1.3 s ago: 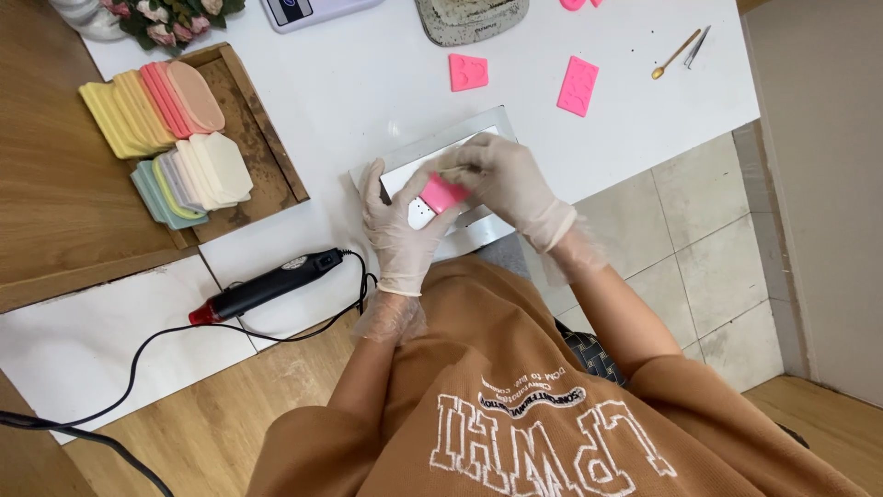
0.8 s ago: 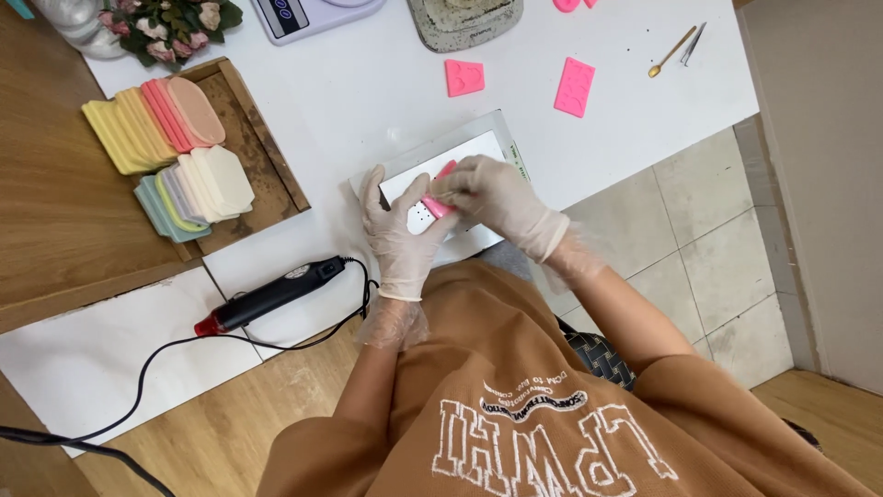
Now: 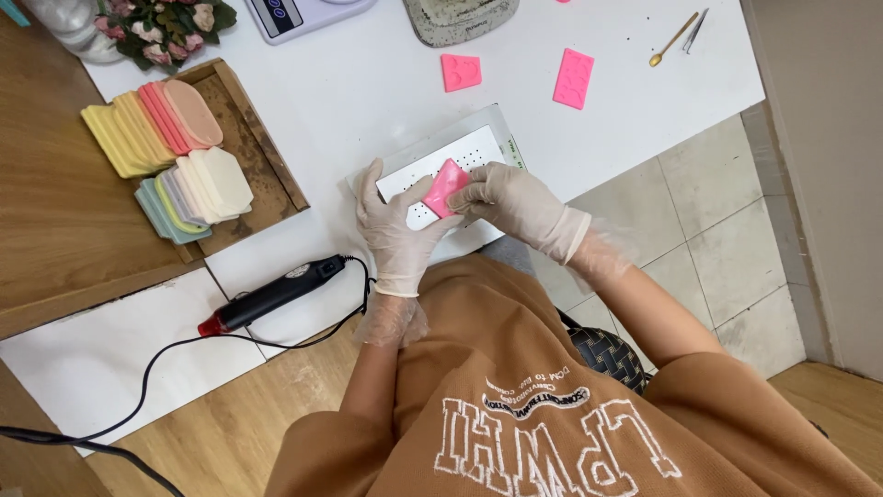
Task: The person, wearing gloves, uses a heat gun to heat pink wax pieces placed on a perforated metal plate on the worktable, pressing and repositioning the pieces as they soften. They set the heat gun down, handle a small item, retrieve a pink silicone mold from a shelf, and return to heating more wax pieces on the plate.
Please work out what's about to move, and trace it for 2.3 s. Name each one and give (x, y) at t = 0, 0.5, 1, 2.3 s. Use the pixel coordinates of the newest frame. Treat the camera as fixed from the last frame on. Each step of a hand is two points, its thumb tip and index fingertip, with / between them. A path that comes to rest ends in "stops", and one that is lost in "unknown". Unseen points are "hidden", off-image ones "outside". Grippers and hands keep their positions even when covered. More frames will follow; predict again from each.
thin stick tool: (463, 203) (471, 209) (444, 172) hidden
right hand: (470, 212)/(454, 204) (479, 214)/(468, 208) (445, 181)/(445, 169) (465, 226)/(466, 223)

